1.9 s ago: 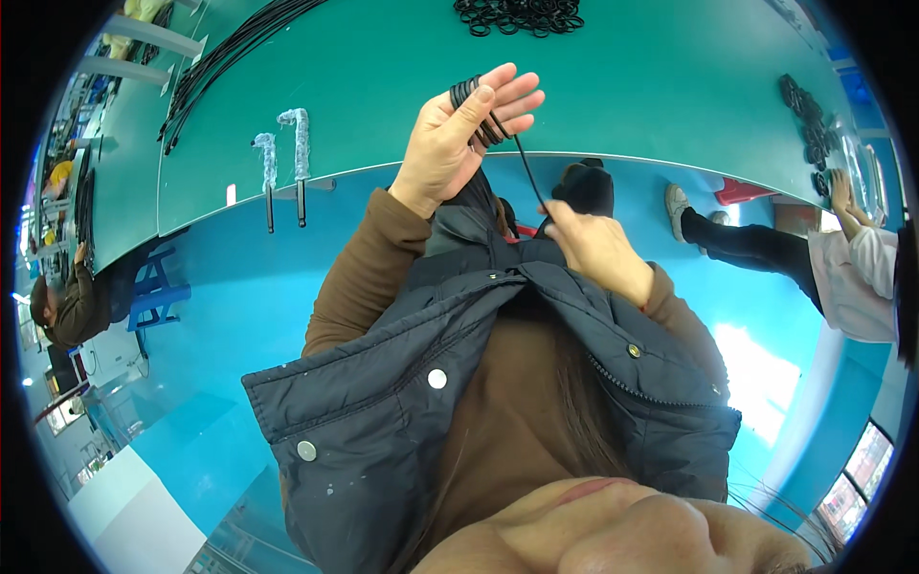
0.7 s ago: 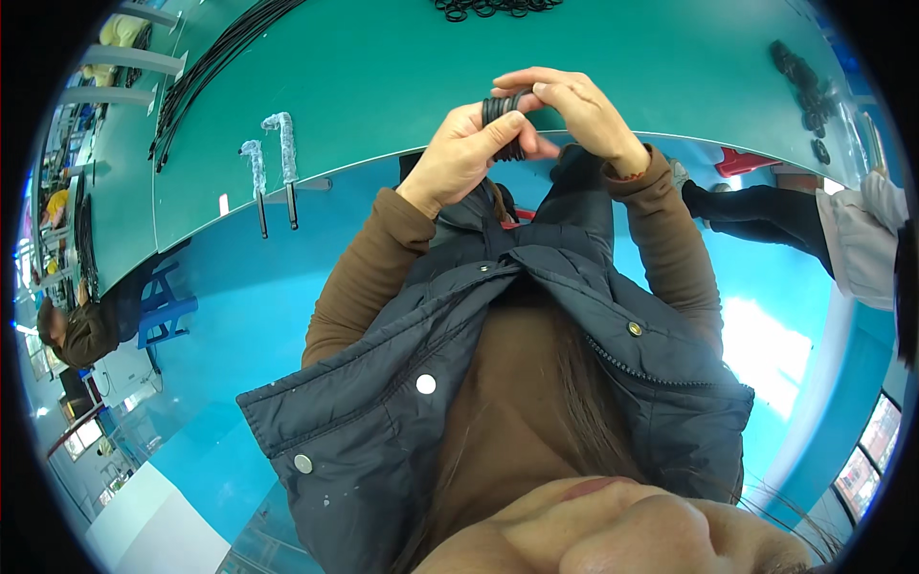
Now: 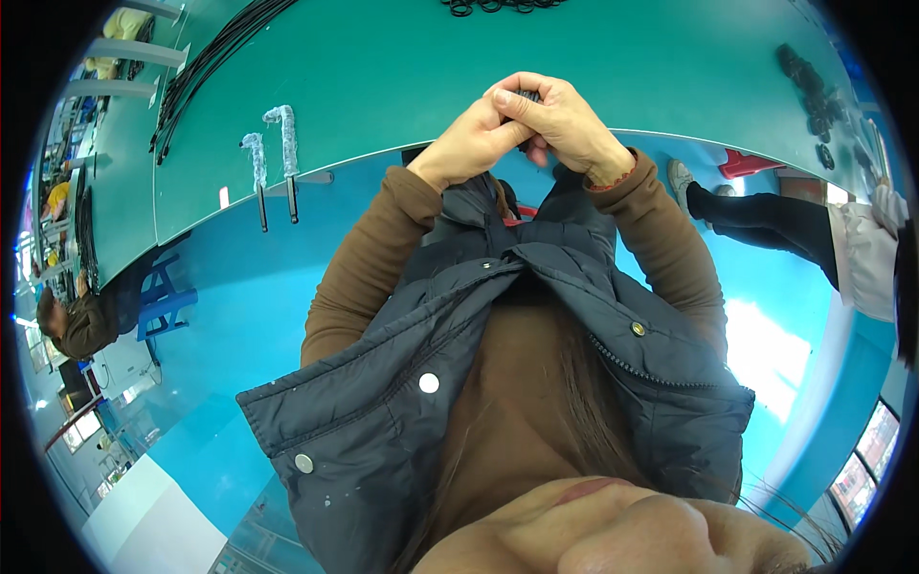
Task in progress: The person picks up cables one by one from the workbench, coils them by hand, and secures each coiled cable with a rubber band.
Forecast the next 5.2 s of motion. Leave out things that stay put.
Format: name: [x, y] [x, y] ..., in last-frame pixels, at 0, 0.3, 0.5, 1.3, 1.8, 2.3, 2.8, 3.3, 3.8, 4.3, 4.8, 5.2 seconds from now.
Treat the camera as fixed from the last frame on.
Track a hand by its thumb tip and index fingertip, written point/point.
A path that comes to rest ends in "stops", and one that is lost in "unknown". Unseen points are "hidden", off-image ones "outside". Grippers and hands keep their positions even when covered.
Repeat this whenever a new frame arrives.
black cable: [527, 115] [524, 107] [538, 92] [520, 91] [478, 44] outside outside [533, 1] outside [528, 4] [531, 6] [539, 12]
black rubber band: hidden hidden hidden hidden hidden outside outside [520, 4] outside hidden hidden hidden
black rubber band: hidden hidden hidden hidden hidden hidden [545, 2] [533, 35] [516, 23] [560, 61] stops
left hand: [541, 121]/[550, 120] [519, 110]/[532, 94] [505, 98]/[506, 87] [530, 126]/[528, 132] [494, 57]/[493, 73] outside outside [526, 22]/[525, 17] [517, 11]/[523, 15] [539, 25]/[545, 27] [512, 3]/[523, 4] [526, 10]/[532, 15]
right hand: [498, 96]/[488, 104] [501, 81]/[492, 85] [521, 58]/[505, 62] [493, 79]/[479, 76] outside outside outside [539, 24]/outside outside outside/[516, 1] outside outside/[532, 7]

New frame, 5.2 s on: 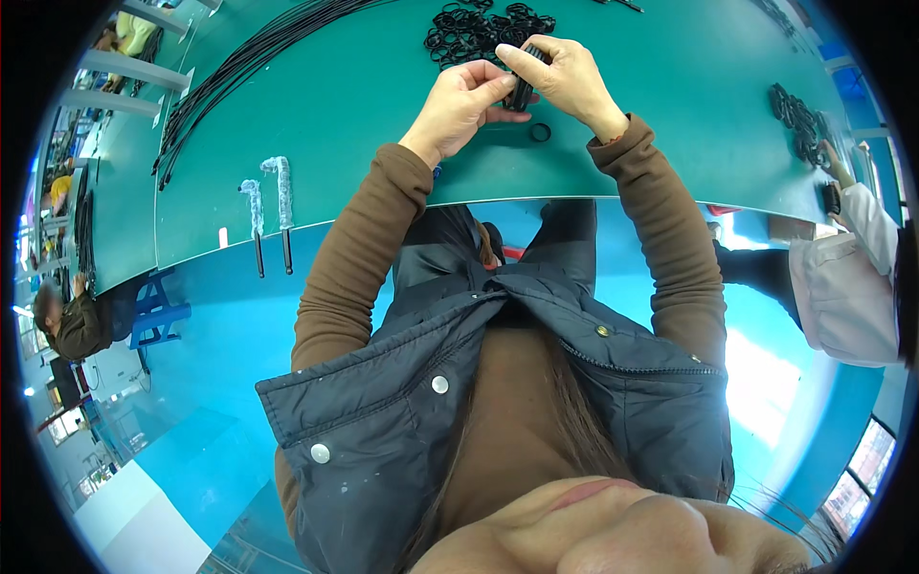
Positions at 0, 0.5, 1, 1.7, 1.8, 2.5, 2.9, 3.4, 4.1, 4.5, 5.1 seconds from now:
black cable: [526, 77] [518, 75] [520, 95] [531, 110] [534, 116] [547, 108] [552, 98] [561, 97] [559, 125] [556, 128] [538, 141]
left hand: [511, 78]/[518, 81] [509, 90]/[521, 88] [520, 117]/[522, 100] [518, 126]/[535, 121] [520, 131]/[537, 123] [528, 125]/[536, 115] [528, 119]/[533, 99] [539, 113]/[541, 86] [549, 117]/[553, 122] [547, 125]/[549, 126] [524, 135]/[538, 134]
right hand: [505, 54]/[520, 69] [529, 67]/[519, 51] [537, 85]/[524, 64] [541, 91]/[528, 77] [542, 95]/[527, 81] [558, 89]/[546, 77] [570, 90]/[560, 75] [578, 88]/[569, 78] [586, 106]/[574, 102] [580, 102]/[572, 94] [556, 107]/[553, 98]

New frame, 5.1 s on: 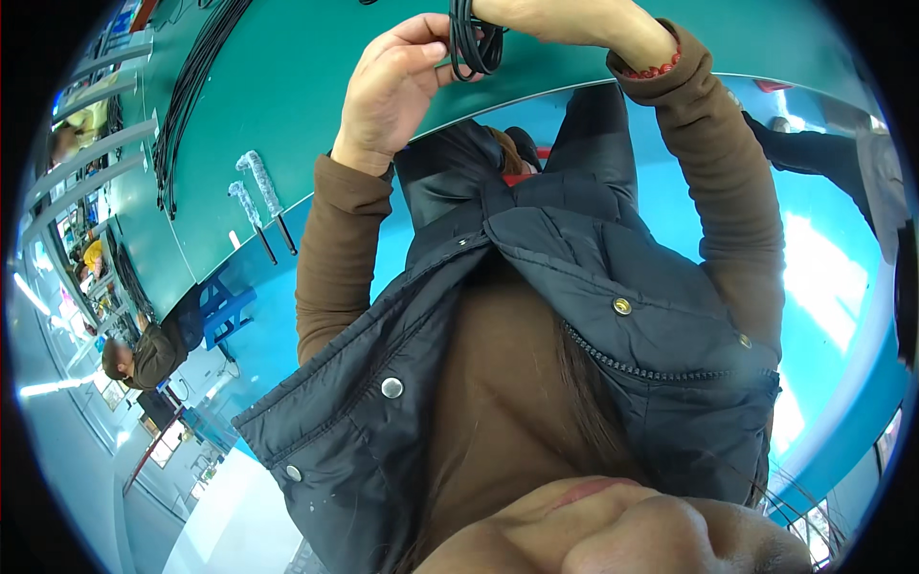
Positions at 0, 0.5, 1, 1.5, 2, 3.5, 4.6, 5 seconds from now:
black cable: [474, 37] [445, 22] [419, 23] [444, 38] [443, 43] [469, 44] [500, 4] [512, 11]
left hand: [445, 39]/[469, 30] [420, 33]/[442, 16] [446, 65]/[427, 25] [432, 55]/[448, 54] [425, 57]/[454, 51] [463, 65]/[482, 58] [512, 63]/[495, 41] [476, 8]/outside
right hand: outside [468, 10]/[484, 15] [462, 16]/[458, 7] [481, 45]/[479, 30] [490, 50]/[478, 37] [515, 65]/[497, 51] [498, 7]/outside [518, 26]/[487, 8]

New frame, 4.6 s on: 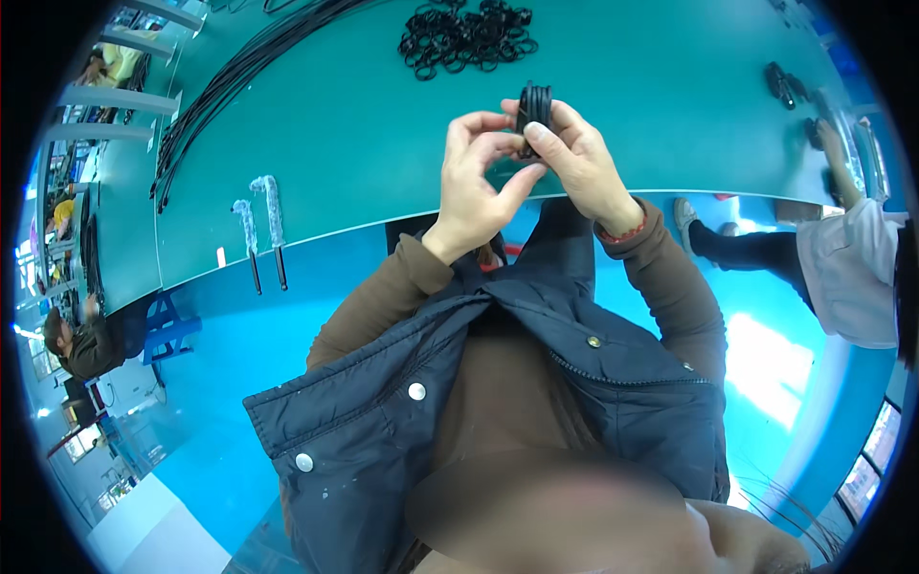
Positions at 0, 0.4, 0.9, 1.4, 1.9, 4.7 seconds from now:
black cable: [534, 118] [545, 127] [568, 144] [604, 137] [613, 118] hidden
left hand: [529, 167]/[521, 146] [517, 117]/[525, 83] [525, 133]/[542, 110] [570, 121]/[589, 113] [584, 119]/[597, 97] outside
right hand: [536, 121]/[517, 104] [549, 142]/[525, 118] [575, 151]/[548, 136] [614, 136]/[581, 130] [621, 122]/[609, 121] unknown

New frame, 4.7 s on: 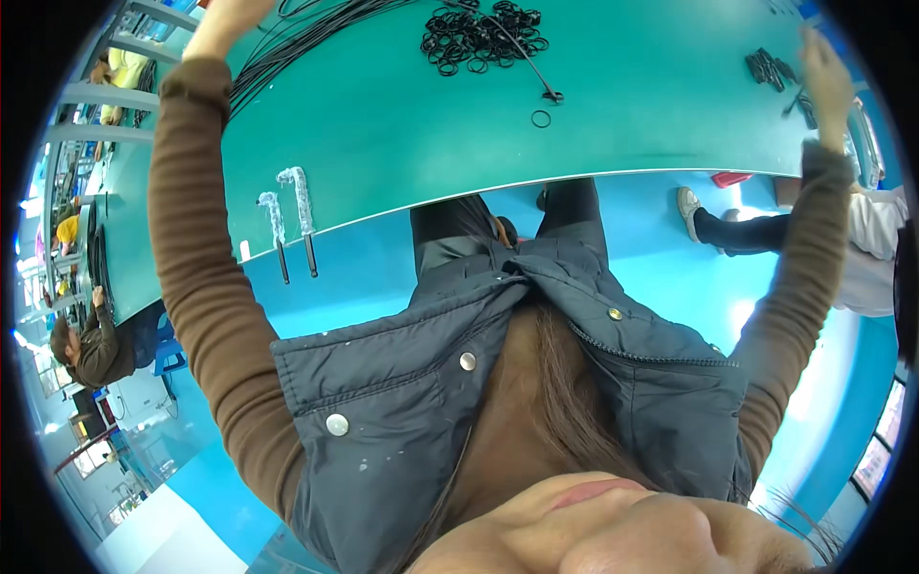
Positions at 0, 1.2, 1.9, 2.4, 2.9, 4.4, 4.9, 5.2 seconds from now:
black cable: hidden [542, 162] [503, 191] [474, 173] [515, 193] [513, 203] [453, 142] [511, 201]
left hand: outside [545, 225]/[576, 272] [511, 176]/[538, 157] [373, 85]/[408, 63] [521, 178]/[555, 187] [516, 178]/[558, 173] [458, 115]/[481, 88] [520, 185]/[544, 166]

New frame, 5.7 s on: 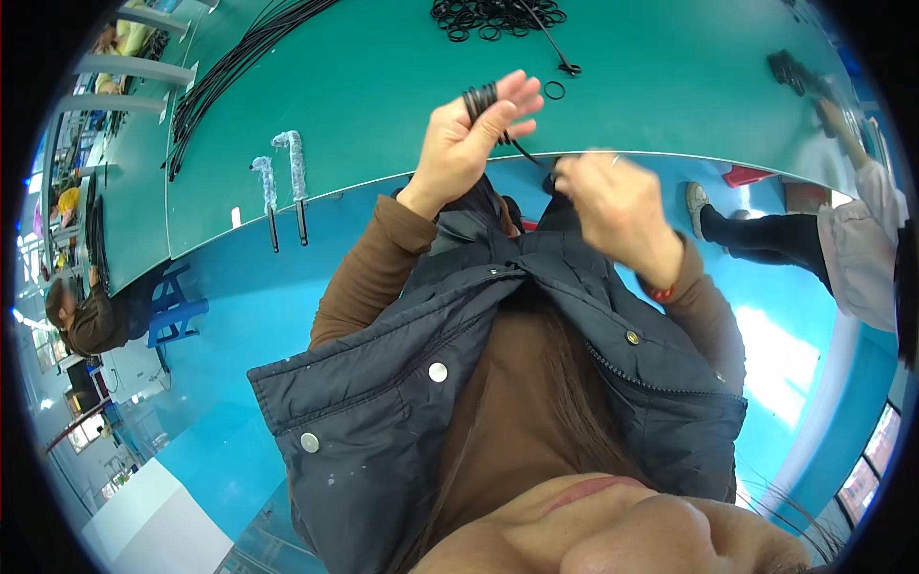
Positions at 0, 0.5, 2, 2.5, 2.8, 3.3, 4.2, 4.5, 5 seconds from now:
black cable: [485, 110] [525, 127] [484, 101] [512, 81] [510, 92] [541, 114] [530, 124] [537, 128] [528, 141]
black rubber band: [554, 90] [554, 90] [558, 89] [538, 95] [530, 127] [535, 130] hidden hidden hidden
left hand: [499, 98]/[518, 74] [546, 148]/[559, 152] [502, 118]/[511, 131] [527, 95]/[525, 95] [523, 113]/[522, 117] [536, 147]/[535, 149] [539, 142]/[537, 154] [529, 142]/[536, 139] [518, 144]/[520, 148]
right hand: [562, 181]/[568, 173] [549, 109]/[499, 107] [556, 94]/[563, 80] [548, 95]/[539, 94] [551, 142]/[523, 126] [548, 148]/[517, 103] [518, 113]/[519, 110] [516, 112]/[527, 118] [514, 119]/[522, 131]

